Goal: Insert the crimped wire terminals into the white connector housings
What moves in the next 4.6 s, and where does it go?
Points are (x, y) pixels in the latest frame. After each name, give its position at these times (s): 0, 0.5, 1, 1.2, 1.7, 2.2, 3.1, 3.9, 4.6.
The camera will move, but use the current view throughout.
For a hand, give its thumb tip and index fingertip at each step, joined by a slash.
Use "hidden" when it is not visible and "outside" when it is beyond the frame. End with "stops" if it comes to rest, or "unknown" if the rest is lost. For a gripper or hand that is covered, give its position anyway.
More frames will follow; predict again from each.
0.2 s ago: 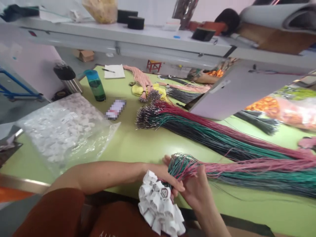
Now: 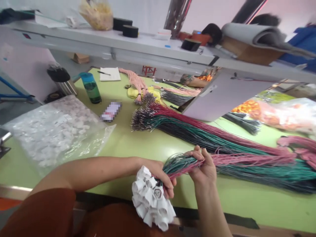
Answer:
wire bundle with white connectors: (169, 174) (163, 168) (166, 176) (166, 175) (174, 178) (170, 175) (171, 186) (171, 181) (168, 181)
small black tape roll: (191, 45) (191, 45) (191, 45) (191, 45) (191, 45) (192, 41) (195, 186) (188, 192) hidden
left hand: (172, 189)/(173, 183) (169, 178)/(170, 175) (170, 181)/(168, 182) (163, 191)/(160, 184) (179, 189)/(174, 185) (185, 183)/(178, 183) (185, 194)/(180, 194) (190, 176)/(178, 187) (180, 184)/(175, 189)
right hand: (199, 144)/(195, 146) (163, 196)/(160, 201) (173, 178)/(166, 165) (180, 173)/(178, 169) (211, 101)/(203, 110) (201, 40)/(197, 47) (198, 186)/(199, 195) (192, 195)/(193, 204) (169, 166)/(170, 161)

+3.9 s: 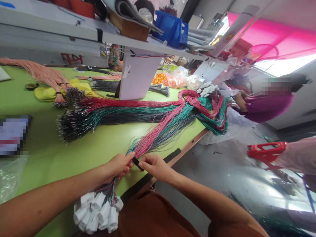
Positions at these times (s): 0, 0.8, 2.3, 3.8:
small black tape roll: (138, 163) hidden (127, 148) hidden
left hand: (136, 150)/(130, 165) (135, 159)/(133, 165) (134, 156)/(128, 154) unknown
right hand: (141, 163)/(143, 169) (120, 152)/(119, 147) (126, 148)/(122, 143) (113, 106)/(100, 85)

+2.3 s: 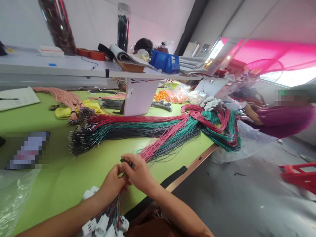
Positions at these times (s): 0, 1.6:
right hand: (125, 162)/(122, 158) (111, 125)/(103, 110)

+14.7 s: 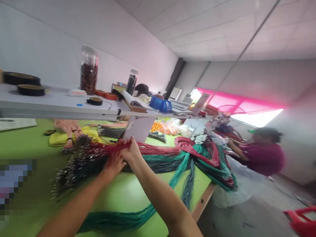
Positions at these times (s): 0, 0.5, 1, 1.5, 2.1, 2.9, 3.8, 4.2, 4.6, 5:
small bunch of red wires: (141, 148) (152, 156) (132, 175) (134, 187) (130, 186) (122, 186) stops
left hand: (123, 163)/(126, 155) (121, 149)/(122, 149) (99, 194)/(99, 187) (95, 207)/(99, 200) (90, 200)/(93, 200) outside outside outside unknown

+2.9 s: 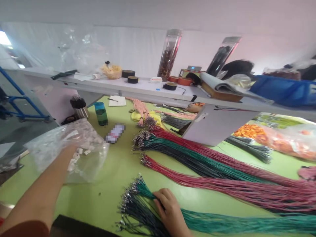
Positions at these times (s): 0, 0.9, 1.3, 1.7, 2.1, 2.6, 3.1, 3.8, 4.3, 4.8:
handful of white connector housings: hidden hidden hidden hidden hidden (121, 194) (124, 195) (142, 206) (140, 207) (142, 211)
single black crimped wire: hidden hidden hidden hidden hidden hidden outside (163, 204) (156, 204) (153, 207)
left hand: (91, 137)/(90, 132) (92, 177)/(91, 167) (101, 177)/(107, 173) unknown
right hand: (156, 198)/(152, 196) (159, 205)/(156, 195) (156, 225)/(155, 213) (151, 231)/(153, 217) (165, 220)/(164, 216) (160, 224)/(160, 224) outside (164, 204)/(161, 204) (160, 205)/(157, 208) (155, 208)/(154, 213)

